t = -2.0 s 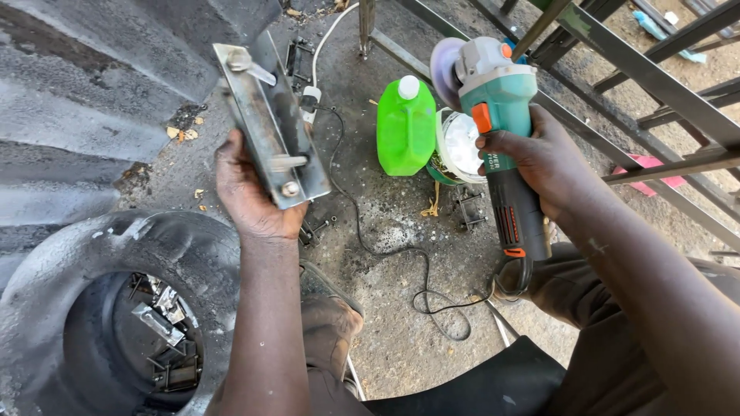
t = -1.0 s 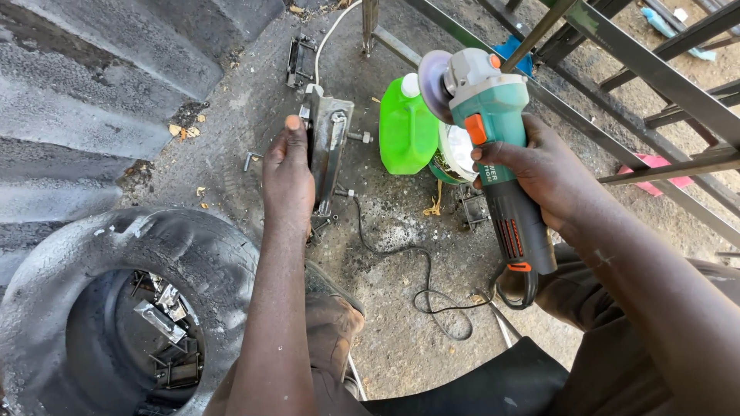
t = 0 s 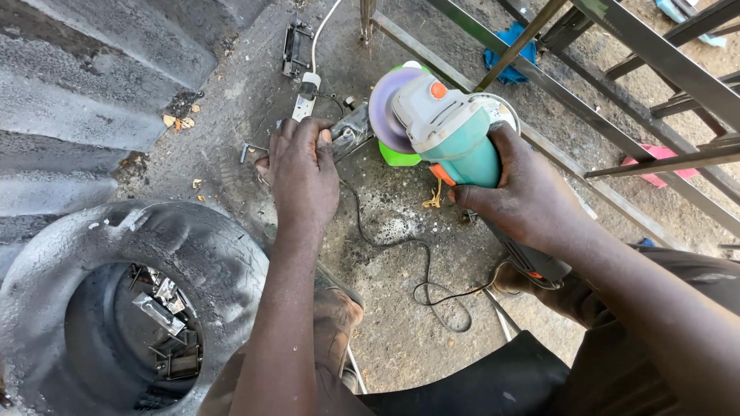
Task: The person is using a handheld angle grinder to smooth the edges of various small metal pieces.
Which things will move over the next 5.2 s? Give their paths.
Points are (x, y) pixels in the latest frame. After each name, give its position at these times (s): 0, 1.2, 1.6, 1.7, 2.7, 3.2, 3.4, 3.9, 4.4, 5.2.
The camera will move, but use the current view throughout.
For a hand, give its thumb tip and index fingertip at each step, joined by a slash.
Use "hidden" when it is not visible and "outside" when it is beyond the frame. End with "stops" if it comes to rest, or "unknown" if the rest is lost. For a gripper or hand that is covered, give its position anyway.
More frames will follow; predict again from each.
teal and black angle grinder: (465, 156) (472, 168) (481, 158) (481, 156) (451, 160) (466, 165) (465, 163) (465, 154) (434, 194) (404, 202)
metal bracket with bolts: (349, 131) (287, 140) (287, 158) (287, 158) hidden hidden hidden hidden hidden hidden
metal bracket with bolts: (308, 221) (308, 221) (308, 221) (308, 221) (308, 221) (308, 221) (308, 221) (308, 221) (284, 192) (267, 158)
left hand: (322, 134)/(331, 132) (263, 140)/(268, 130) (265, 159)/(273, 145) (266, 163)/(278, 155) (113, 333)/(106, 312) outside outside (246, 170)/(251, 174) (294, 193)/(281, 202) (230, 144)/(261, 140)
right hand: (446, 196)/(476, 144) (453, 163)/(449, 152) (457, 153)/(464, 143) (458, 150)/(466, 143) (431, 153)/(430, 149) (443, 154)/(440, 149) (445, 150)/(438, 147) (444, 143)/(446, 146) (425, 201)/(419, 216) (390, 210)/(395, 200)

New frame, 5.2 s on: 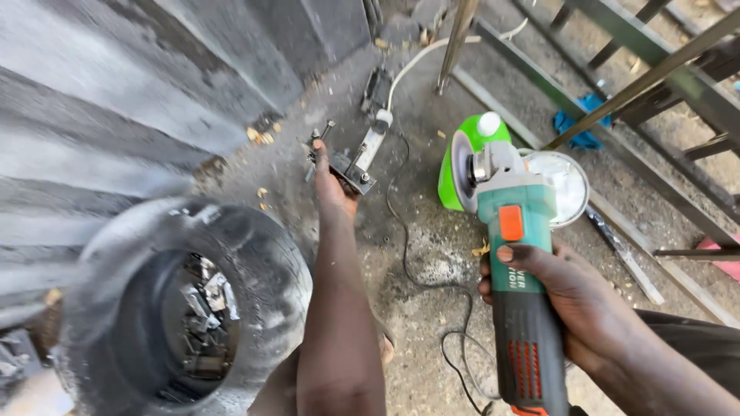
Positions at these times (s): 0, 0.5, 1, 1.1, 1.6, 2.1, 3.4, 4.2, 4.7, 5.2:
teal and black angle grinder: (518, 248) (507, 251) (511, 266) (513, 270) (531, 278) (554, 260) (544, 271) (537, 269) (538, 275) (549, 268)
metal bracket with bolts: (343, 165) (353, 177) (375, 141) (375, 138) (422, 147) (452, 164) (460, 176) (458, 171) (450, 170) (453, 177)
left hand: (316, 143)/(339, 145) (286, 140)/(339, 148) (333, 107)/(337, 125) (321, 101)/(328, 121) (374, 108)/(389, 108) (426, 122)/(437, 126) (438, 123)/(451, 141) (431, 118)/(445, 139) (424, 119)/(439, 135) (431, 128)/(446, 139)
right hand: (505, 254)/(502, 243) (487, 234)/(485, 252) (496, 261)/(493, 252) (498, 270)/(501, 261) (517, 291)/(512, 255) (523, 278)/(523, 230) (526, 285)/(518, 250) (519, 280)/(512, 249) (521, 285)/(514, 262) (534, 286)/(524, 255)

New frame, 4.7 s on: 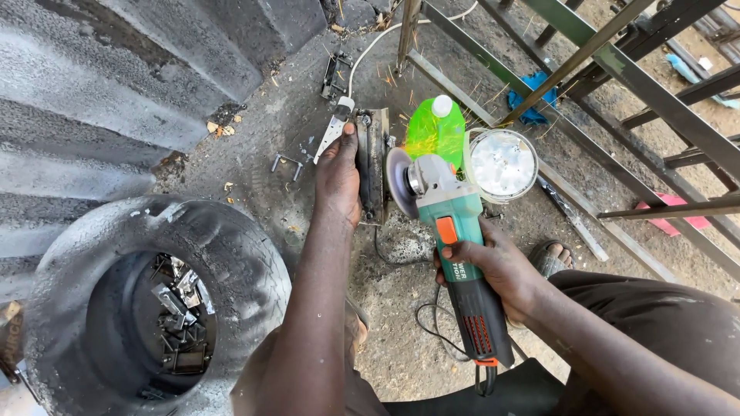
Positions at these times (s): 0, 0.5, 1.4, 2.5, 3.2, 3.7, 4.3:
teal and black angle grinder: (457, 245) (460, 237) (455, 234) (465, 235) (462, 228) (454, 230) (448, 233)
metal bracket with bolts: (372, 165) (376, 171) (368, 163) (376, 167) (373, 164) (372, 192) (368, 208)
left hand: (348, 124)/(365, 136) (356, 131)/(373, 139) (344, 128)/(361, 144) (356, 133)/(372, 145) (350, 136)/(364, 145) (354, 159)/(364, 165) (355, 167)/(357, 173)
right hand: (440, 255)/(439, 237) (445, 253)/(444, 229) (439, 250)/(440, 228) (446, 253)/(445, 225) (445, 244)/(447, 214) (440, 245)/(449, 210) (437, 251)/(444, 219)

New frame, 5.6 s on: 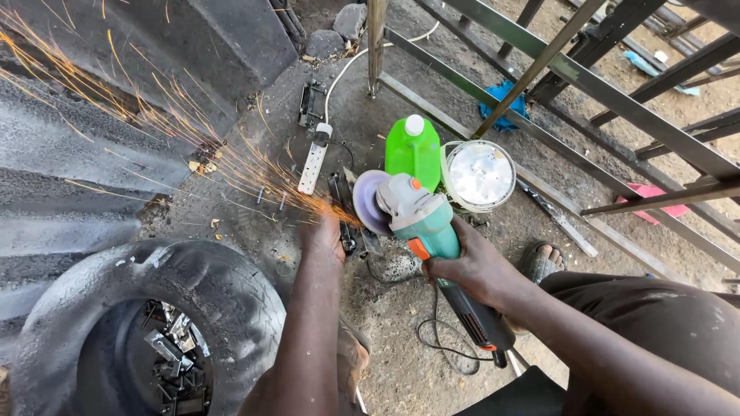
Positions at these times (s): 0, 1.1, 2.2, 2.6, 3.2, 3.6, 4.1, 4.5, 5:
teal and black angle grinder: (434, 243) (436, 235) (442, 228) (444, 228) (441, 226) (441, 227) (432, 225) (441, 242) (445, 243)
metal bracket with bolts: (351, 215) (346, 214) (346, 202) (350, 204) (333, 194) (333, 197) (331, 188) (292, 168) (325, 172)
left hand: (327, 186)/(332, 193) (332, 199)/(334, 194) (331, 190)/(332, 187) (332, 189)/(333, 187) (315, 180)/(323, 185) (302, 177)/(312, 184) (296, 164)/(306, 167) (222, 154)/(258, 138) (282, 159)/(295, 146)
right hand: (425, 268)/(425, 231) (428, 266)/(442, 227) (431, 267)/(432, 221) (434, 270)/(434, 223) (427, 262)/(433, 217) (435, 258)/(452, 218) (429, 260)/(446, 221) (433, 260)/(437, 229) (432, 259)/(441, 235)

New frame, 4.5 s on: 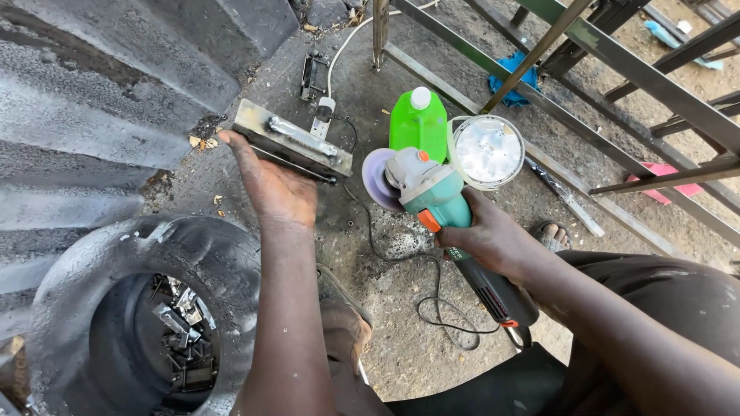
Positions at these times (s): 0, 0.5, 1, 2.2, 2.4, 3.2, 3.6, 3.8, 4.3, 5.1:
metal bracket with bolts: (291, 142) (326, 147) (329, 144) (324, 149) (326, 148) (316, 147) (317, 148) (317, 152) (322, 154) (326, 159)
left hand: (218, 126)/(256, 111) (281, 132)/(295, 119) (285, 129)/(300, 113) (277, 134)/(297, 117) (278, 134)/(299, 115) (260, 142)/(279, 123) (262, 144)/(278, 125) (259, 145)/(275, 127) (268, 138)/(286, 124) (276, 133)/(298, 123)
right hand: (436, 238)/(442, 206) (435, 237)/(445, 213) (437, 247)/(430, 221) (435, 246)/(433, 213) (434, 251)/(432, 213) (439, 239)/(441, 205) (442, 237)/(447, 204) (440, 231)/(450, 201) (434, 231)/(450, 201) (449, 242)/(458, 201)

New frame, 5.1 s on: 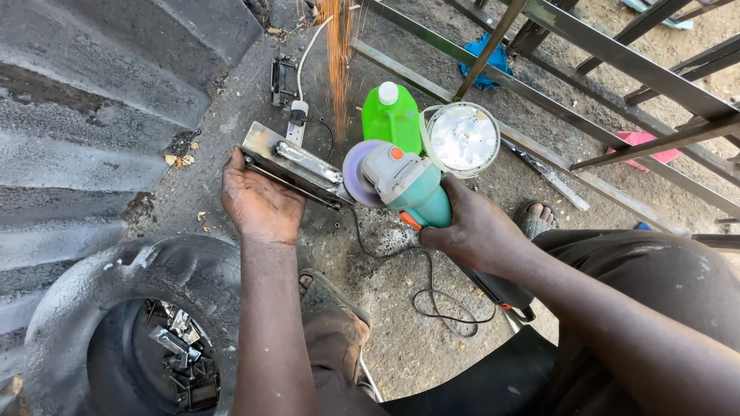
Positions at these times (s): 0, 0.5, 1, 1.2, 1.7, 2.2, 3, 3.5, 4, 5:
teal and black angle grinder: (423, 205) (422, 206) (422, 195) (416, 201) (415, 196) (407, 208) (408, 207) (407, 202) (406, 209) (411, 209)
metal bracket with bolts: (295, 166) (293, 163) (300, 170) (293, 171) (288, 170) (288, 170) (300, 175) (280, 168) (283, 168) (290, 169)
left hand: (239, 146)/(262, 133) (235, 153)/(258, 138) (264, 150)/(264, 155) (259, 147)/(267, 168) (255, 144)/(260, 168) (256, 147)/(264, 168) (250, 146)/(263, 166) (242, 146)/(249, 169) (247, 147)/(253, 171) (256, 148)/(263, 169)

